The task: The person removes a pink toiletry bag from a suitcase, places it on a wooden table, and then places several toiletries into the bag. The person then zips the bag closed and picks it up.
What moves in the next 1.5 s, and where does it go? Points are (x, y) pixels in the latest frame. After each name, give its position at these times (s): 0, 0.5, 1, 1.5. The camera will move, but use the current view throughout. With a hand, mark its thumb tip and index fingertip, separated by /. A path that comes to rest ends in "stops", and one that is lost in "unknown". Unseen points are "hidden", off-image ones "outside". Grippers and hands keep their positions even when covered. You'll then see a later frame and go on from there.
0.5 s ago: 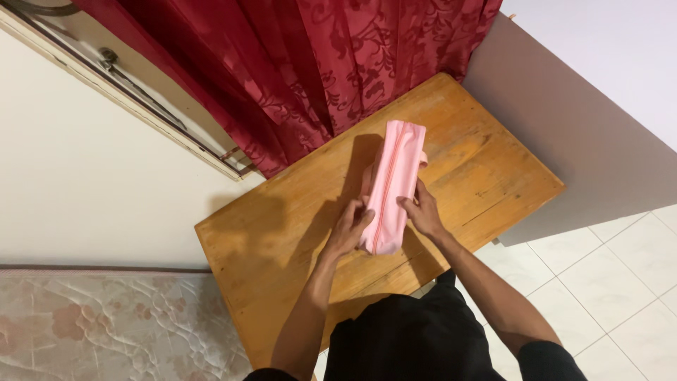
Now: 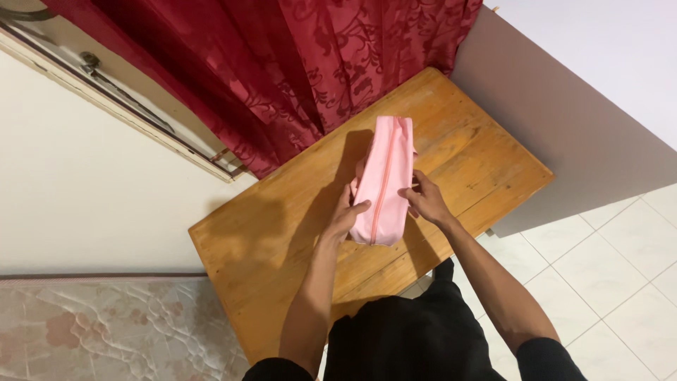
pink toiletry bag: (384, 181) (394, 187) (513, 200) (607, 277)
left hand: (370, 202)/(359, 177) (400, 212)/(376, 188) (499, 261)/(489, 220) (586, 303)/(590, 273)
right hand: (403, 190)/(404, 178) (411, 197)/(405, 197) (512, 225)/(501, 225) (618, 283)/(617, 275)

